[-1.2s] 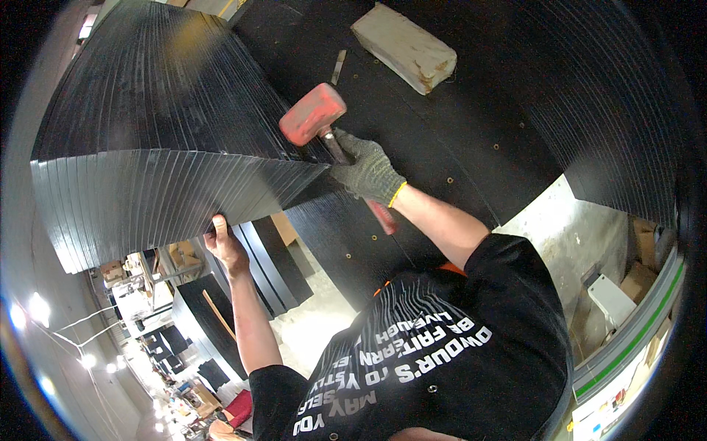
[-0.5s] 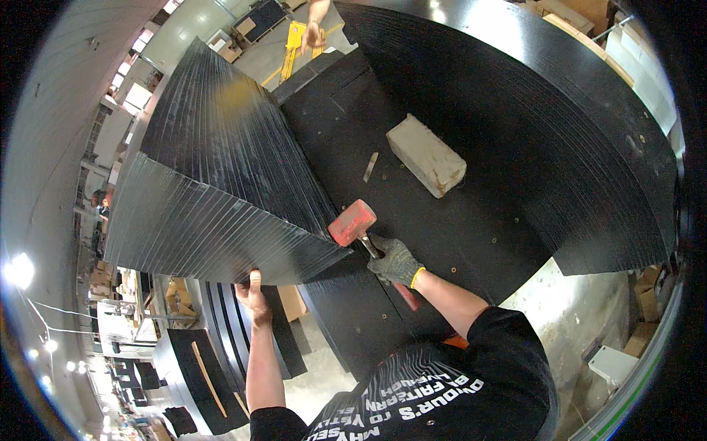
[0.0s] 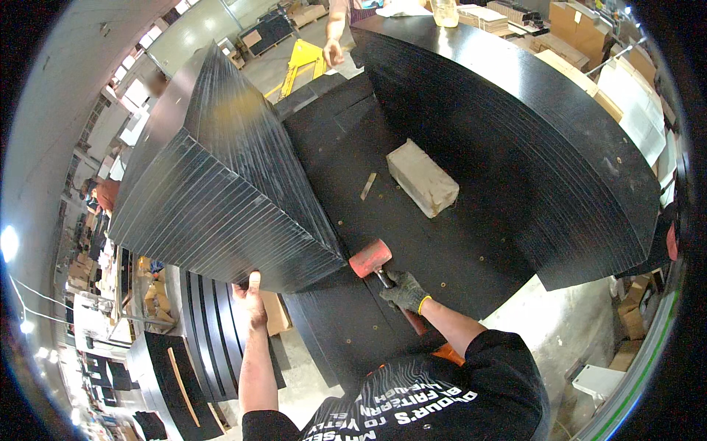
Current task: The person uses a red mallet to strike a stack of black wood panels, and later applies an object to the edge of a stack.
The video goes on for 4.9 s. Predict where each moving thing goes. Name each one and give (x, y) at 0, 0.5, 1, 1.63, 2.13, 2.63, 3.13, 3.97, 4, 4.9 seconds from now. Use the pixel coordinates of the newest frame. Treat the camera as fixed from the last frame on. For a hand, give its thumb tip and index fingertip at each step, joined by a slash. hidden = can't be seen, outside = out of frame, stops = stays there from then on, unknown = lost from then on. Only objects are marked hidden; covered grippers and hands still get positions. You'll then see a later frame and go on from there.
red mallet: (372, 261) (372, 260) (371, 261) (372, 260) (374, 257) (372, 259) (372, 260) (375, 259) (373, 259) (376, 234)
left hand: (255, 275)/(244, 265) (257, 272)/(244, 261) (255, 274)/(242, 262) (255, 273)/(244, 262) (258, 271)/(244, 258) (274, 279)/(252, 264) (281, 279)/(266, 268) (246, 278)/(234, 264) (236, 277)/(224, 263) (95, 212)/(110, 196)
right hand: (383, 293)/(383, 283) (381, 289)/(383, 274) (380, 290)/(384, 279) (381, 293)/(383, 278) (384, 290)/(384, 272) (381, 289)/(384, 269) (381, 291)/(386, 271) (384, 289)/(386, 273) (384, 289)/(386, 274) (374, 260)/(375, 251)

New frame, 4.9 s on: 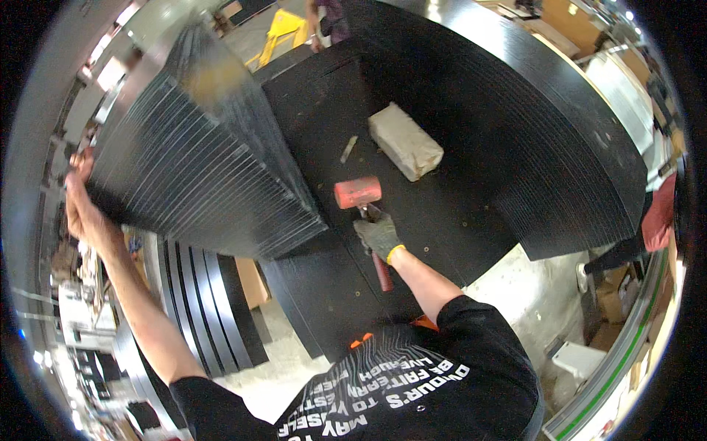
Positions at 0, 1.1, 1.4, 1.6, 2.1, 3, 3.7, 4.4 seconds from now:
red mallet: (359, 196) (340, 203) (341, 193) (335, 195) (339, 202) (329, 179) (334, 160) (330, 161)
left hand: (69, 179)/(84, 161) (70, 172)/(84, 158) (69, 171)/(84, 157) (70, 170)/(86, 157) (72, 169)/(86, 154) (74, 168)/(86, 155) (76, 162)/(89, 151) (78, 162)/(91, 152)
right hand: (356, 223)/(357, 214) (351, 228)/(350, 218) (347, 228)/(349, 213) (347, 228)/(348, 211) (350, 234)/(350, 221) (339, 219)/(341, 197) (336, 204)/(339, 195) (337, 204)/(340, 197)

